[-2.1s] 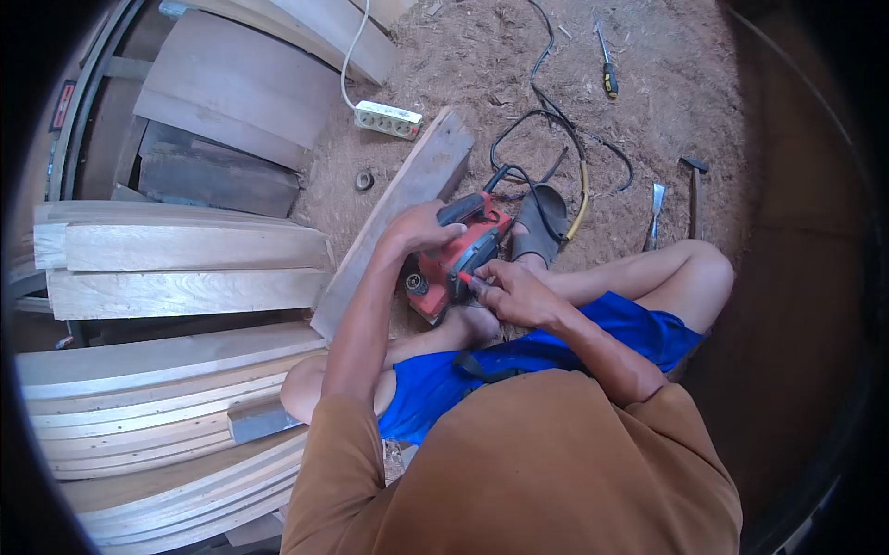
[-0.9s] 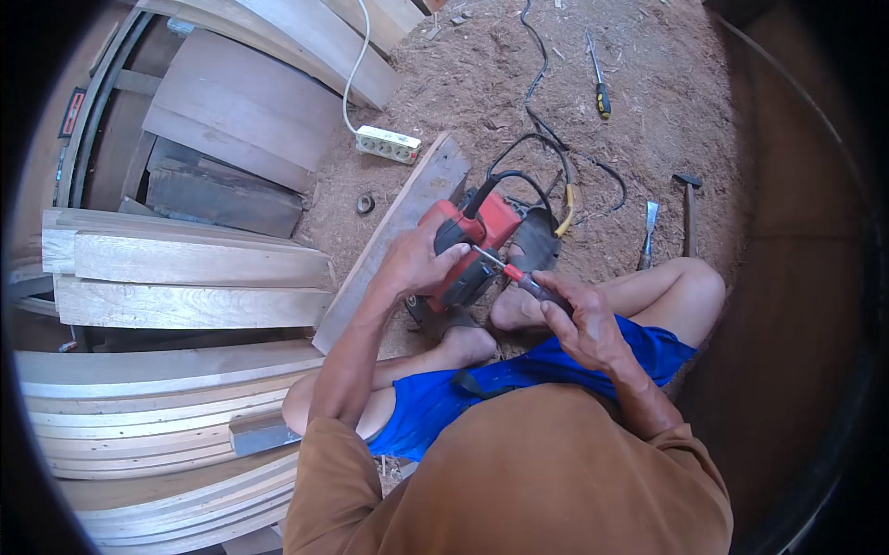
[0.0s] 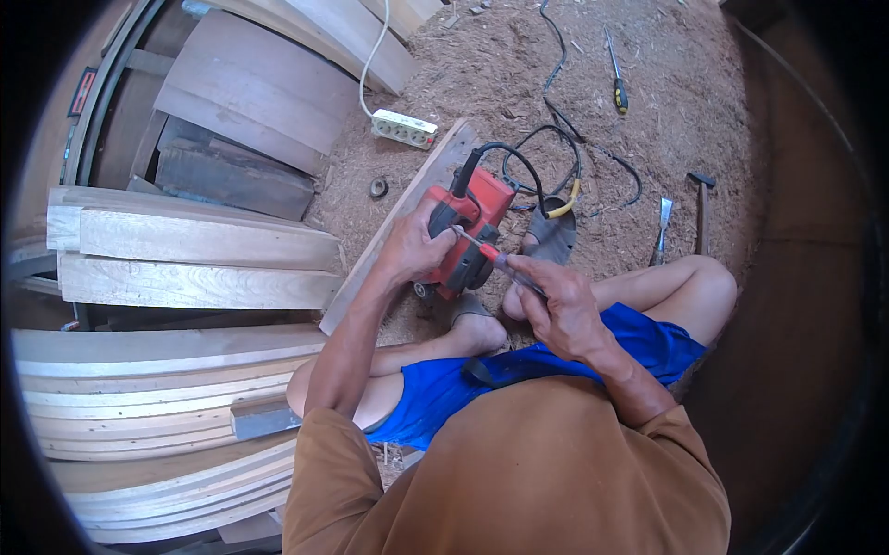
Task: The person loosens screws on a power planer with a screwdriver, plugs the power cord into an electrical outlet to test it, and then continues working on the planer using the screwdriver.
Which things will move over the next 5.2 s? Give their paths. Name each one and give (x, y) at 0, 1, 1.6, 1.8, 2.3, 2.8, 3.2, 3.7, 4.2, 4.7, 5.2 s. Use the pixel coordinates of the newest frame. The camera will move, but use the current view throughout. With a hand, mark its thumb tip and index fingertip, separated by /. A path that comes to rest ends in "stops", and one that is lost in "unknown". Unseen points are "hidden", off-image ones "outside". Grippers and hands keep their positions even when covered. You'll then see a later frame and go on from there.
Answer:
red-collared screwdriver: (497, 258) (499, 268) (503, 276) (504, 278) (498, 273) (496, 272) (497, 269) (499, 272) (491, 258) stops
left hand: (456, 234)/(456, 206) (459, 246)/(467, 214) (457, 248)/(463, 215) (461, 251)/(462, 222) (456, 246)/(454, 212) stops
right hand: (525, 291)/(515, 258) (530, 309)/(514, 277) (526, 307)/(519, 280) (529, 309)/(520, 283) (521, 293)/(517, 270) (516, 288)/(506, 284) (517, 296)/(514, 264) (519, 290)/(516, 292) (525, 277)/(506, 259) (517, 294)/(507, 272) (521, 278)/(508, 253)

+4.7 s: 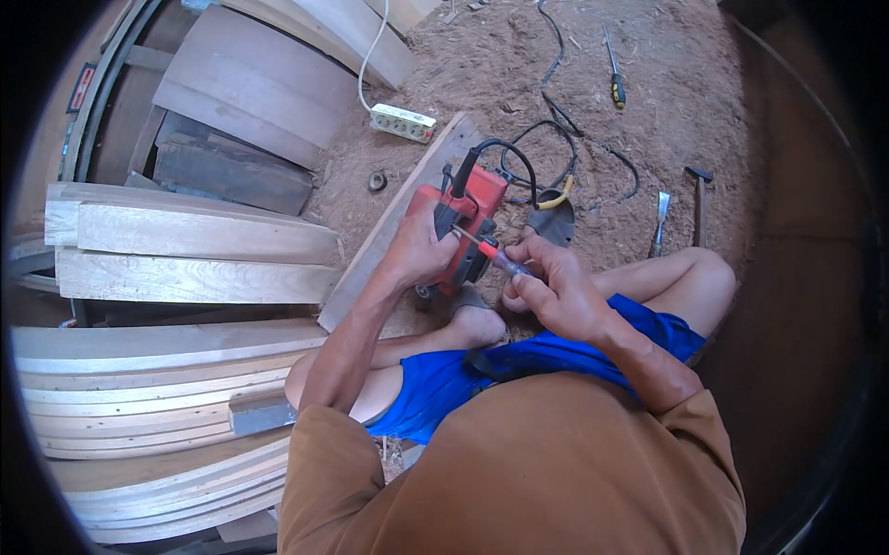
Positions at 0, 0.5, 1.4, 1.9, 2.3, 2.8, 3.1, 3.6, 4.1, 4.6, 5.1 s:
right hand: (518, 283)/(508, 261) (522, 267)/(509, 242) (520, 293)/(508, 254) (517, 287)/(503, 250) (510, 293)/(487, 288) (517, 293)/(507, 250) (516, 284)/(496, 247) (525, 268)/(518, 257) (516, 281)/(505, 275) (518, 294)/(511, 274) (508, 272)/(502, 263)

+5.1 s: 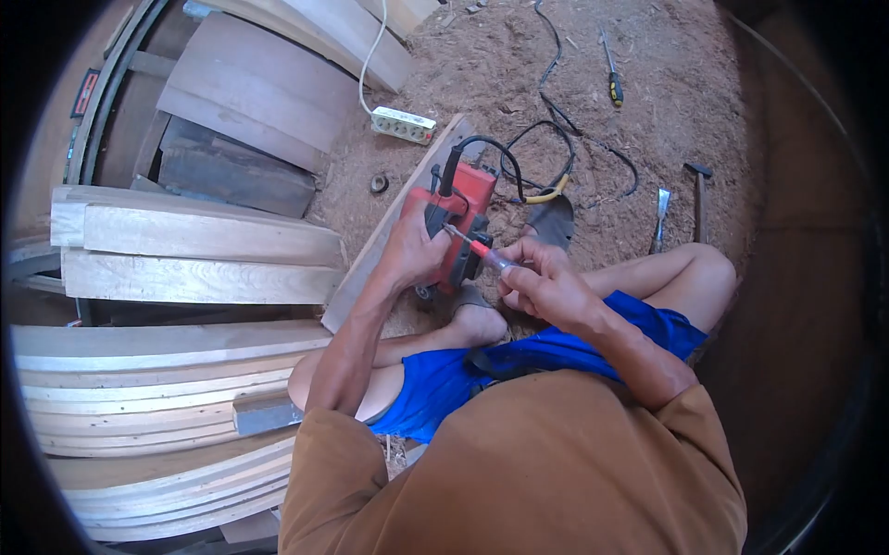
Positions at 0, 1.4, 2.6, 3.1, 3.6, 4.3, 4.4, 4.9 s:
red and black power planer: (449, 229) (455, 229) (462, 270) stops
red-collared screwdriver: (486, 253) (492, 252) (526, 266) (522, 249) (518, 251) stops
left hand: (444, 229)/(444, 197) (450, 233)/(450, 202) (465, 265)/(476, 248) (472, 249)/(470, 237) (481, 241)/(461, 226) (477, 228)/(461, 224) stops
right hand: (504, 268)/(499, 259) (513, 274)/(502, 259) (550, 297)/(538, 267) (542, 277)/(531, 251) (536, 272)/(526, 251) (538, 278)/(527, 255) (539, 277)/(527, 254) (529, 272)/(521, 251)

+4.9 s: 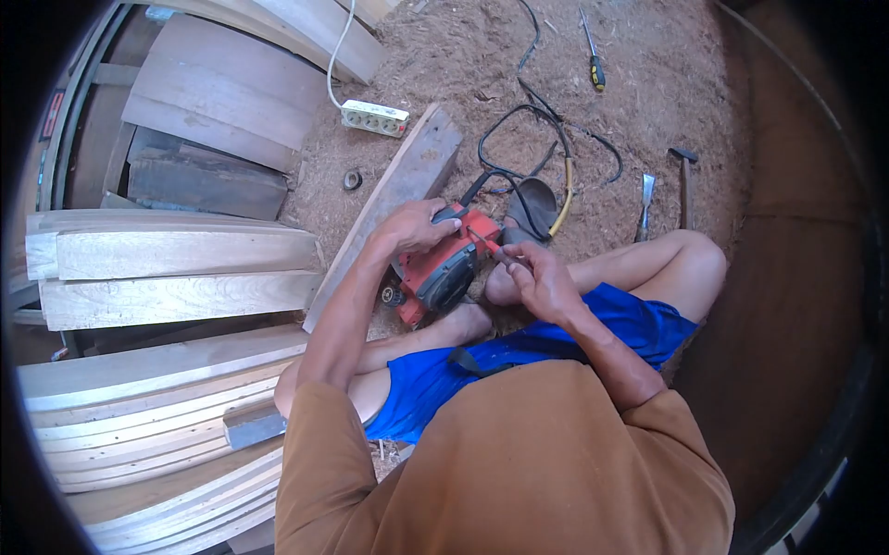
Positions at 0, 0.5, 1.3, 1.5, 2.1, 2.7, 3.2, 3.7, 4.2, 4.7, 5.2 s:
red-collared screwdriver: (499, 251) (490, 255) (488, 257) (490, 254) (479, 259) (485, 256) (486, 261) (483, 262) (486, 259) (476, 262) (475, 265)
right hand: (513, 269)/(504, 248) (501, 271)/(499, 254) (498, 266)/(503, 253) (502, 251)/(502, 263) (498, 288)/(497, 266) (504, 292)/(503, 268) (498, 265)/(491, 264) (492, 271)/(496, 261) (509, 255)/(517, 247) (492, 279)/(487, 259) (484, 277)/(485, 258)

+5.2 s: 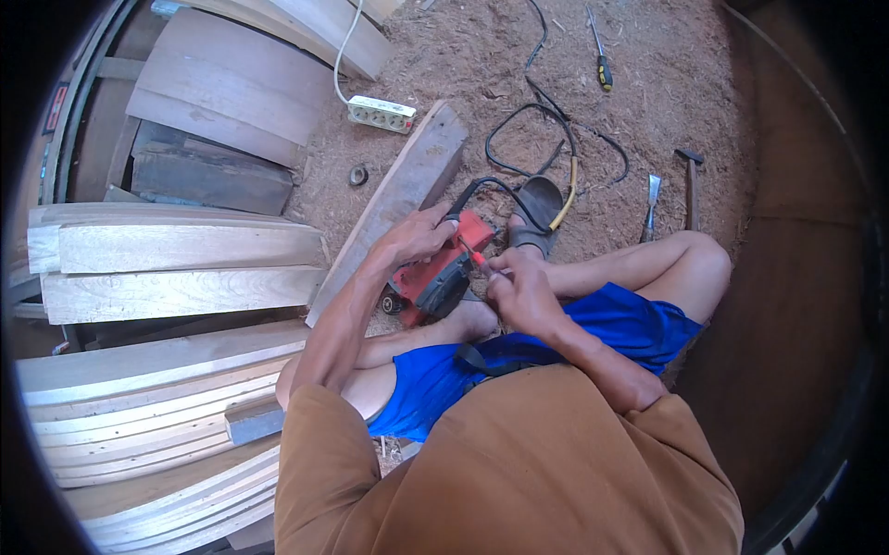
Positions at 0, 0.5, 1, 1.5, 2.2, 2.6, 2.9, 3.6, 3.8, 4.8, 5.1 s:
red and black power planer: (436, 266) (435, 268) (435, 267) (435, 268) (435, 268) (435, 267) (435, 268) (435, 268) (435, 266) (459, 255) (465, 254)
red-collared screwdriver: (482, 262) (482, 258) (486, 260) (482, 263) (483, 261) (485, 259) (486, 260) (476, 258) (479, 258) (495, 257) (504, 256)
left hand: (454, 224)/(448, 221) (454, 223)/(447, 226) (454, 224)/(448, 225) (453, 226)/(448, 220) (453, 226)/(448, 227) (454, 224)/(448, 220) (455, 224)/(450, 218) (455, 225)/(449, 220) (450, 229)/(446, 231) (429, 218)/(447, 214) (438, 214)/(452, 212)
right hand: (491, 275)/(492, 255) (492, 283)/(500, 263) (500, 274)/(501, 260) (487, 277)/(489, 272) (491, 267)/(492, 264) (492, 260)/(489, 262) (495, 270)/(487, 259) (494, 288)/(487, 264) (504, 287)/(496, 256) (533, 288)/(521, 255) (536, 285)/(527, 252)

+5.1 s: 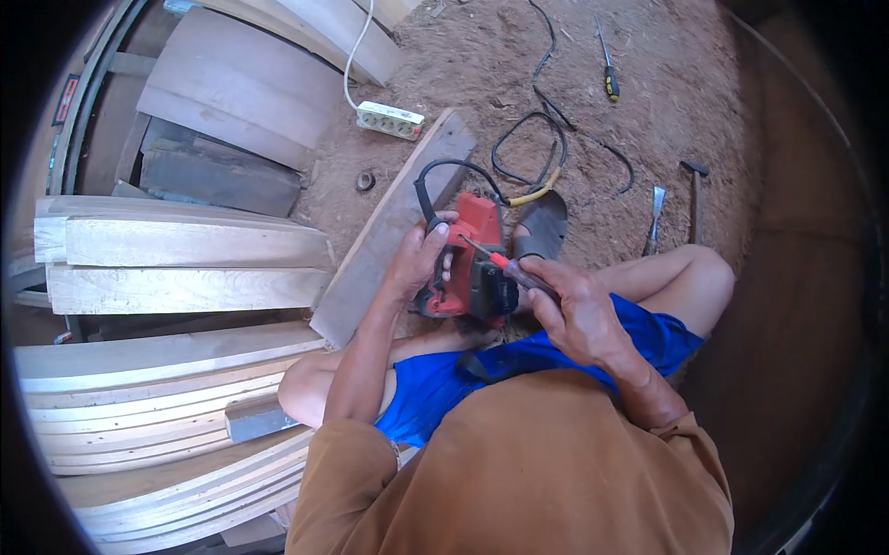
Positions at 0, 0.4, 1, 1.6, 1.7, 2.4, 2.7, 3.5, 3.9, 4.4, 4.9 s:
red and black power planer: (468, 262) (475, 263) (492, 269) (504, 271) (504, 270) (484, 264) (486, 262) (490, 266) (506, 269) (509, 270) (502, 269)
red-collared screwdriver: (506, 265) (512, 268) (535, 279) (543, 285) (539, 280) (535, 278) (530, 269) (526, 270) (545, 277) (541, 281) (546, 267)
left hand: (443, 222)/(456, 220) (448, 224)/(464, 225) (485, 244)/(487, 237) (494, 249)/(500, 237) (495, 246)/(496, 237) (463, 226)/(474, 223) (467, 226)/(477, 220) (478, 233)/(482, 228) (497, 243)/(495, 243) (501, 246)/(498, 243) (499, 258)/(498, 232)
right hand: (537, 295)/(529, 262) (540, 294)/(532, 265) (560, 292)/(546, 288) (569, 313)/(563, 284) (567, 320)/(561, 293) (569, 306)/(556, 277) (560, 296)/(549, 269) (549, 296)/(535, 272) (566, 301)/(551, 288) (570, 317)/(559, 284) (579, 280)/(567, 250)

